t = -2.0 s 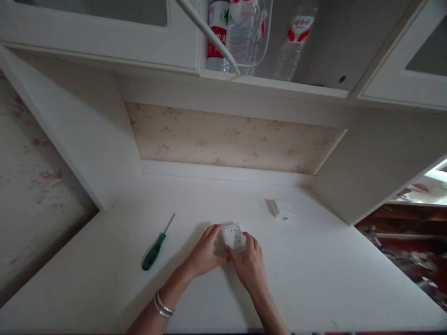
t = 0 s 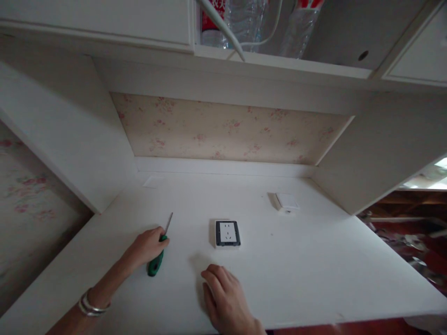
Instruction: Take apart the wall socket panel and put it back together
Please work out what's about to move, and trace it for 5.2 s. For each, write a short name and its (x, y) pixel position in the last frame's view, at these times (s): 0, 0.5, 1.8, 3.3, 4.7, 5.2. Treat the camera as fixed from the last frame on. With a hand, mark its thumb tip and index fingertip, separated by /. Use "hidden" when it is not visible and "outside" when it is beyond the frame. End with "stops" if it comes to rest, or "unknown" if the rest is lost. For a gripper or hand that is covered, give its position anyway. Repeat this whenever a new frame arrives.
green-handled screwdriver: (159, 251) (219, 252) (222, 221) (217, 213) (217, 208) (218, 212)
left hand: (170, 240)/(165, 241) (210, 235)/(213, 243) unknown
right hand: (210, 287)/(200, 274) (212, 258)/(216, 241) (213, 203)/(224, 200) (212, 207)/(207, 204) (214, 210)/(211, 205) (215, 211)/(207, 204)

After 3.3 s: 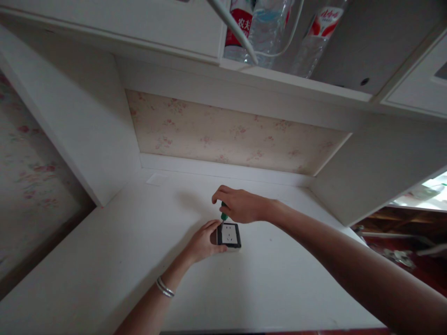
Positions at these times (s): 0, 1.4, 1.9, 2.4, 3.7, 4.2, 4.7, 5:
green-handled screwdriver: (225, 212) (225, 207) (226, 211) (225, 208) (226, 210) (226, 211) (225, 213) (240, 206)
right hand: (221, 206)/(215, 203) (222, 209)/(219, 204) (223, 210)/(215, 203) (218, 210)/(219, 206) (221, 215)/(215, 206) (224, 212)/(215, 204) (221, 216)/(223, 212) (242, 207)/(239, 207)

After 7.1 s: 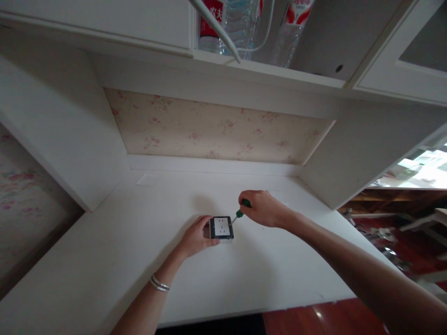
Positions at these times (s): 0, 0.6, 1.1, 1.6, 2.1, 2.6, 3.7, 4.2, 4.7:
right hand: (241, 205)/(242, 206) (233, 204)/(234, 201) (232, 197)/(234, 198) (231, 196)/(228, 194) (234, 196)/(226, 192) (233, 207)/(223, 202) (234, 198)/(229, 197) (236, 205)/(226, 196) (230, 200)/(229, 196)

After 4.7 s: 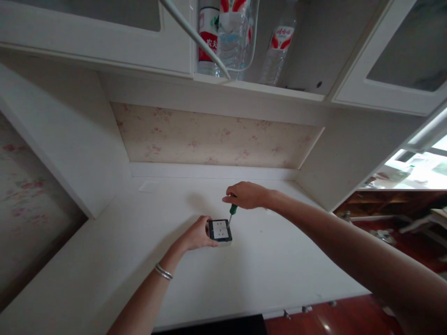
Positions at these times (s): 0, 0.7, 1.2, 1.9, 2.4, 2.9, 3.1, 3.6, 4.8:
black-edged socket module: (221, 230) (220, 231) (220, 229) (220, 230) (221, 230) (219, 230) (219, 230) (218, 223) (206, 228)
white socket back box: (223, 243) (224, 244) (223, 244) (223, 244) (224, 244) (224, 244) (221, 223) stops
green-handled screwdriver: (233, 208) (235, 211) (232, 207) (231, 208) (234, 209) (233, 206) (241, 200) (250, 228) (244, 244)
right hand: (228, 202)/(228, 199) (232, 203)/(228, 199) (229, 210)/(223, 202) (230, 209)/(224, 203) (234, 208)/(225, 203) (239, 205)/(231, 205) (246, 201)/(240, 198) (254, 235)/(250, 227) (217, 229)/(215, 224)

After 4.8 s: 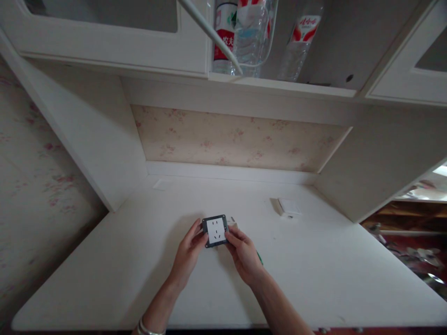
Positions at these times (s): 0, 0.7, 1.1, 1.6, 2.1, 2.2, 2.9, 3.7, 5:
black-edged socket module: (216, 231) (215, 232) (215, 232) (213, 233) (214, 234) (214, 234) (214, 234) (214, 236) (181, 193)
left hand: (207, 234)/(202, 219) (206, 233)/(208, 229) (205, 233)/(206, 229) (205, 234)/(205, 230) (205, 234)/(206, 230) (204, 234)/(206, 230) (206, 235)/(207, 231) (207, 236)/(208, 232) (176, 192)/(176, 191)
right hand: (228, 232)/(225, 226) (226, 235)/(228, 223) (223, 235)/(224, 224) (223, 235)/(225, 226) (224, 236)/(224, 223) (223, 236)/(223, 224) (223, 235)/(222, 231) (223, 235)/(218, 232) (200, 231)/(198, 231)

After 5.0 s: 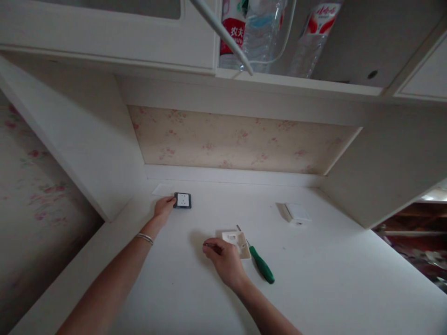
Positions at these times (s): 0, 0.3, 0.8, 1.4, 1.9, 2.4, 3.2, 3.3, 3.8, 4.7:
black-edged socket module: (182, 200) (181, 192) (182, 193) (182, 193) (184, 188) (179, 181) stops
white socket back box: (236, 244) (236, 244) (236, 244) (238, 241) (220, 235) (194, 196) (185, 189) stops
white wall switch box: (298, 213) (298, 213) (298, 213) (298, 213) (298, 213) (298, 213) (298, 213) (298, 213) (297, 213) (253, 226)
small metal screw: hidden (210, 242) (196, 235) hidden hidden hidden hidden (163, 198) stops
left hand: (177, 199)/(178, 198) (176, 190)/(178, 188) (180, 218)/(182, 214) (177, 227)/(180, 227) (184, 198)/(181, 193) (171, 198)/(171, 195) (161, 203)/(164, 197) (158, 206)/(161, 199) (203, 245)/(203, 238) (231, 262)/(228, 241)
right hand: (206, 247)/(203, 245) (202, 242)/(200, 241) (189, 236)/(185, 233) (210, 247)/(207, 240) (229, 252)/(220, 252) (196, 203)/(194, 204) (222, 215)/(215, 211) (250, 221)/(245, 219) (291, 216)/(308, 209) (255, 238)/(267, 219)

